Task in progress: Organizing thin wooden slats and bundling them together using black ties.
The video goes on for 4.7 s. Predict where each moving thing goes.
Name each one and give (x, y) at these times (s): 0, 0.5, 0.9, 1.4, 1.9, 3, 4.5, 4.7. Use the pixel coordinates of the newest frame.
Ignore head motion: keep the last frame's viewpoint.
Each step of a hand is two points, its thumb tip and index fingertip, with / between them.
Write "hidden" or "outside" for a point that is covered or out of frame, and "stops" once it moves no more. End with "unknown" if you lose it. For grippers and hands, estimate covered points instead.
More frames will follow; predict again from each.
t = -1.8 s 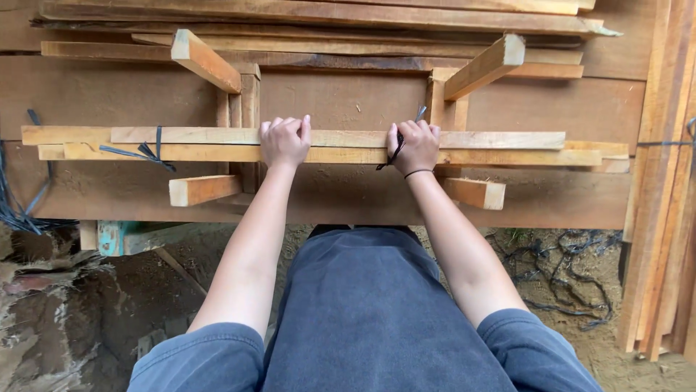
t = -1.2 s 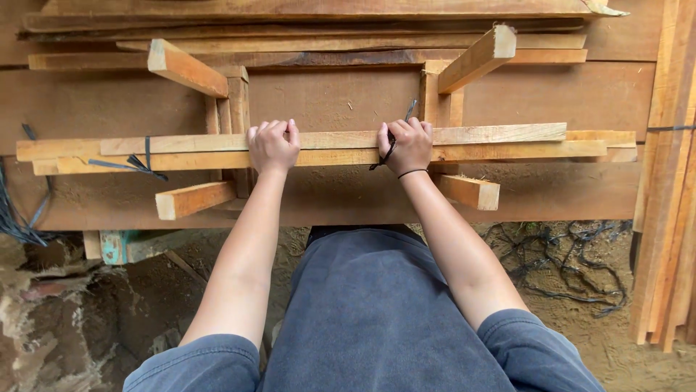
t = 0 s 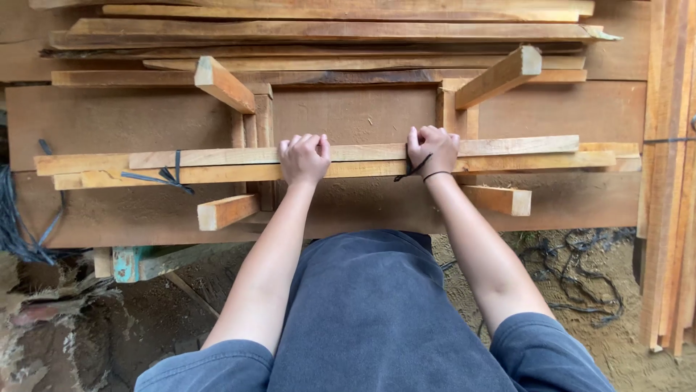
tied bundle of wooden slats: (339, 161) (338, 162) (320, 137) (330, 120) (337, 118) (344, 125) (333, 137) (340, 114)
left hand: (323, 138)/(320, 149) (281, 151)/(305, 177) (274, 128)/(294, 143) (274, 95)/(299, 127) (343, 95)/(348, 110) (317, 96)/(305, 113) (293, 125)/(316, 151) (307, 106)/(321, 124)
right hand: (410, 131)/(419, 145) (329, 137)/(353, 151) (342, 164)/(344, 117) (354, 147)/(352, 95) (364, 91)/(368, 81) (396, 100)/(412, 107) (356, 161)/(366, 114) (362, 143)/(370, 88)

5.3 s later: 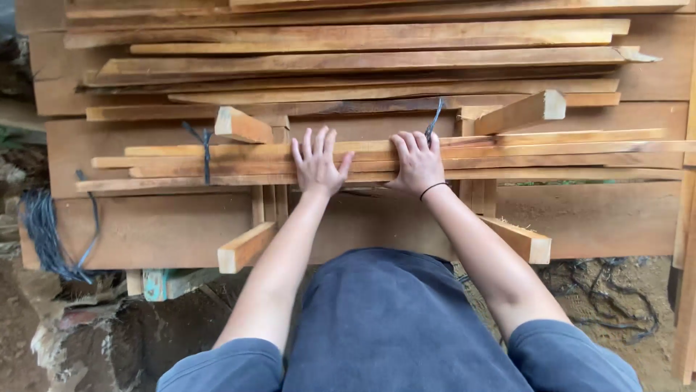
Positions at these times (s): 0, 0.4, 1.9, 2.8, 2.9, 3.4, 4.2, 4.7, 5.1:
tied bundle of wooden slats: (370, 161) (368, 157) (369, 169) (381, 196) (378, 200) (369, 146) (364, 155) (369, 155) (370, 159)
left hand: (350, 153)/(333, 132) (350, 149)/(336, 132) (323, 148)/(318, 154) (330, 200)/(340, 211) (316, 185)/(340, 201) (321, 144)/(335, 155) (342, 148)/(372, 177) (331, 124)/(323, 143) (345, 123)/(326, 148)
right hand: (390, 185)/(394, 137) (386, 183)/(396, 131) (406, 153)/(423, 151) (372, 183)/(402, 183) (372, 204)/(395, 193) (384, 175)/(390, 124) (385, 179)/(391, 129) (433, 106)/(438, 130) (410, 128)/(437, 146)

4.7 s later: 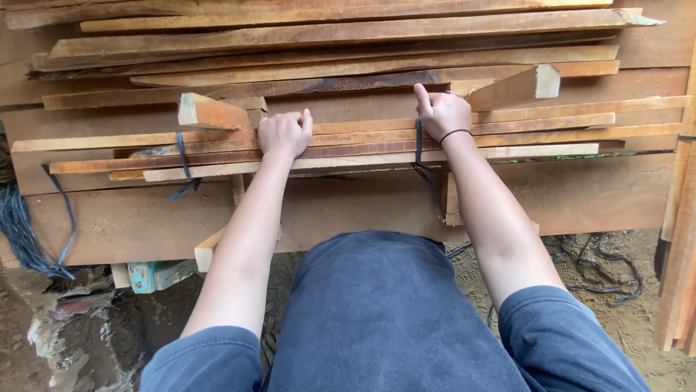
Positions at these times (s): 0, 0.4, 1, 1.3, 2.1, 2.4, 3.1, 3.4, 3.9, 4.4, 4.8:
tied bundle of wooden slats: (350, 143) (351, 146) (352, 158) (347, 171) (356, 182) (345, 143) (345, 153) (341, 148) (334, 138) (320, 149) (331, 157)
left hand: (308, 112)/(302, 132) (321, 111)/(306, 137) (304, 136)/(298, 148) (298, 148)/(293, 160) (306, 156)/(326, 184) (293, 137)/(310, 146) (308, 145)/(309, 148) (298, 144)/(316, 154) (232, 176)/(262, 157) (224, 174)/(252, 153) (228, 195)/(251, 167)
right hand: (414, 88)/(422, 113) (390, 113)/(421, 130) (402, 124)/(416, 139) (410, 131)/(418, 145) (358, 182)/(381, 163) (364, 164)/(375, 110) (367, 177)/(370, 123) (357, 169)/(369, 117) (391, 95)/(414, 116) (378, 113)/(407, 123) (475, 133)/(480, 126)

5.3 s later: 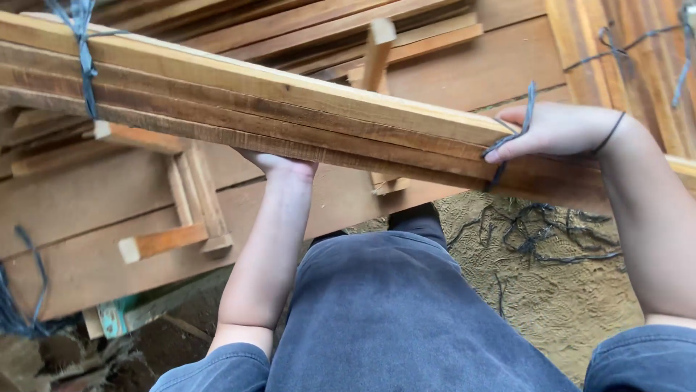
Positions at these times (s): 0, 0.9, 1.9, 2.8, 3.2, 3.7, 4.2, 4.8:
tied bundle of wooden slats: (321, 122) (558, 58) (553, 25) (557, 24) (559, 16) stops
left hand: (242, 150)/(261, 134) outside outside outside outside outside (114, 101)/(63, 91) (105, 93)/(111, 90)
right hand: (499, 159)/(486, 139) (613, 130)/(601, 143) (610, 50)/(596, 74) (572, 108)/(605, 84) (577, 71)/(604, 45) (409, 13)/outside (306, 46)/(316, 19) (312, 36)/(323, 14)

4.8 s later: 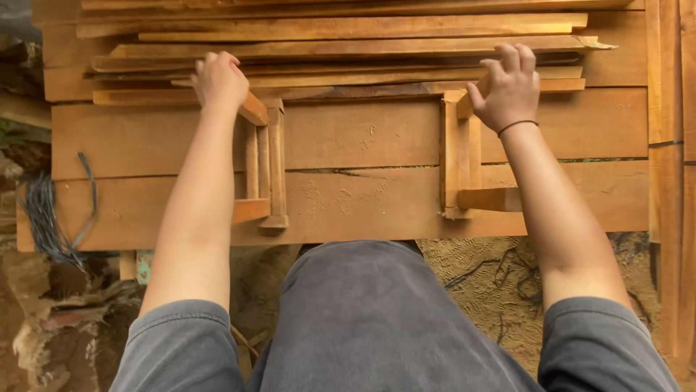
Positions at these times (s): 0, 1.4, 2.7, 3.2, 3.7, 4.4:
pale wooden slat with a pointed end: outside outside outside outside outside (378, 13)
left hand: (232, 69)/(235, 65) (238, 44)/(232, 52) outside outside (325, 11)/outside (313, 55)/(307, 8)
right hand: (469, 80)/(489, 63) (458, 22)/(466, 12) outside outside (382, 1)/outside (399, 28)/outside

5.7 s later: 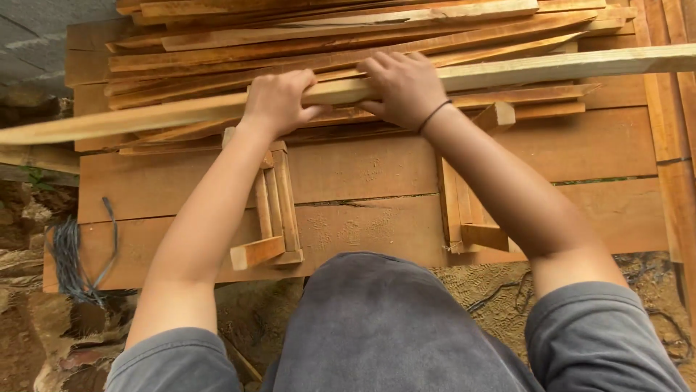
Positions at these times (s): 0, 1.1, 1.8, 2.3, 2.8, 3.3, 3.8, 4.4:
pale wooden slat with a pointed end: (353, 90) (353, 149) (349, 156) (341, 165) (346, 182) (346, 186) (343, 199) (345, 213)
left hand: (325, 103)/(308, 89) (325, 160)/(325, 153) (327, 161)/(325, 158) (332, 170)/(324, 164) (328, 193)/(321, 183) (334, 194)/(326, 182) (328, 208)/(321, 198) (326, 223)/(320, 213)
right hand: (358, 101)/(367, 67) (381, 159)/(397, 150) (387, 150)/(393, 155) (367, 169)/(381, 156) (378, 191)/(383, 174) (368, 189)/(381, 176) (371, 203)/(382, 193) (375, 218)/(386, 203)

